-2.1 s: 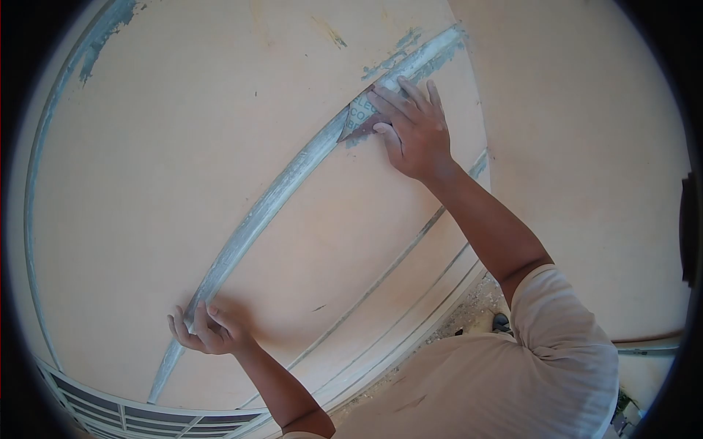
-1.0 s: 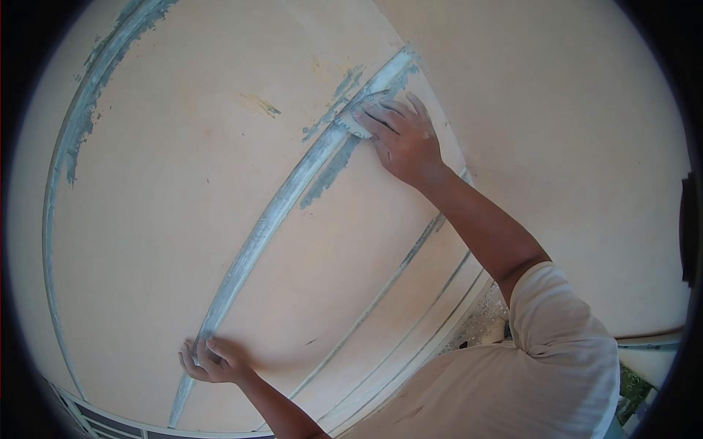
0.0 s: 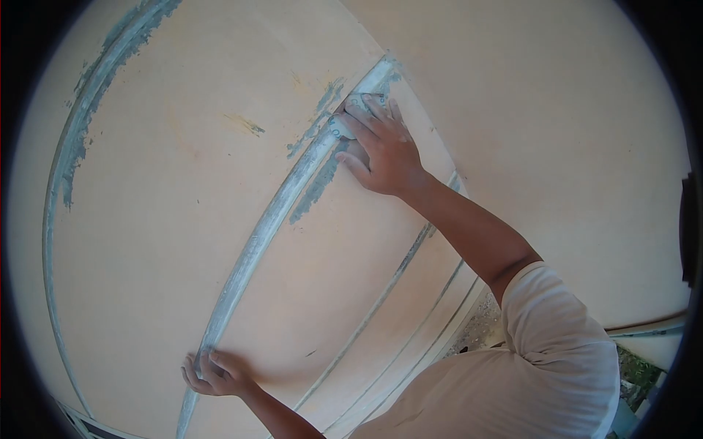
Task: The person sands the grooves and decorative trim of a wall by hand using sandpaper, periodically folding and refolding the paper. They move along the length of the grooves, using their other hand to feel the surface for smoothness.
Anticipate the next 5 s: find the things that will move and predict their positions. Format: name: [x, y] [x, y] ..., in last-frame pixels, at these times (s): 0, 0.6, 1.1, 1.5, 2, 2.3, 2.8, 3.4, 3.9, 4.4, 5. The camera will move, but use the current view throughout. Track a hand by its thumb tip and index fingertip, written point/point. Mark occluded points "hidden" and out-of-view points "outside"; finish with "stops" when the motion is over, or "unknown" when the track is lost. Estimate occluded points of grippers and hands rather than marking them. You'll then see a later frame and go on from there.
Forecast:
folded sandpaper sheet: [358, 114] [311, 174] [330, 151] [343, 132] [353, 121] [332, 149] [359, 106] [342, 139] [300, 199] [270, 247] [219, 327]
left hand: [208, 355]/[202, 353] [208, 358]/[202, 355] [208, 363]/[202, 359] [210, 357]/[205, 355] [209, 357]/[203, 355] [210, 359]/[204, 356] [210, 364]/[206, 360] [210, 361]/[205, 358] [209, 366]/[203, 363] [215, 400]/[207, 398] [235, 399]/[231, 397]
right hand: [337, 164]/[335, 123] [308, 238]/[294, 180] [334, 192]/[322, 141] [319, 186]/[332, 120] [321, 190]/[342, 116] [311, 218]/[323, 138] [334, 164]/[355, 95] [329, 194]/[330, 134] [300, 228]/[295, 194] [281, 286]/[262, 245] [236, 354]/[221, 313]

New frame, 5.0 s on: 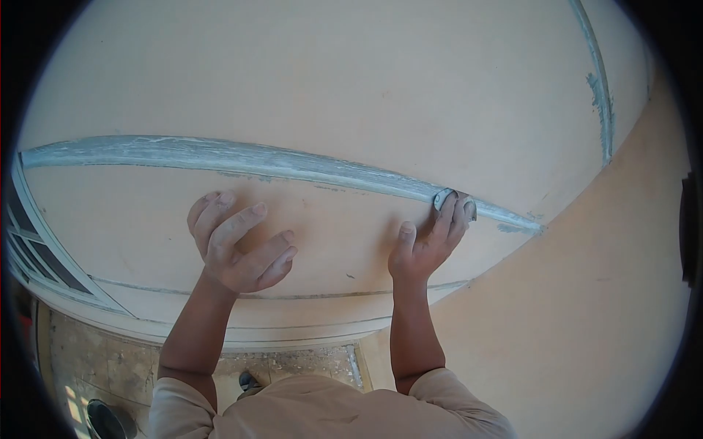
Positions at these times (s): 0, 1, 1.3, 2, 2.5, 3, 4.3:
folded sandpaper sheet: [455, 205] [450, 205] [342, 183] [132, 170] [104, 172] [262, 174] [402, 200]
left hand: [282, 247]/[282, 241] [176, 370]/[155, 352] [119, 320]/[97, 290] [132, 288]/[122, 262] [128, 284]/[117, 256] [109, 302]/[87, 269] [123, 154]/[81, 109]
right hand: [399, 224]/[447, 194] [397, 220]/[442, 192] [278, 201]/[336, 164] [109, 219]/[141, 162] [86, 235]/[100, 166] [202, 214]/[260, 162] [349, 247]/[400, 196]

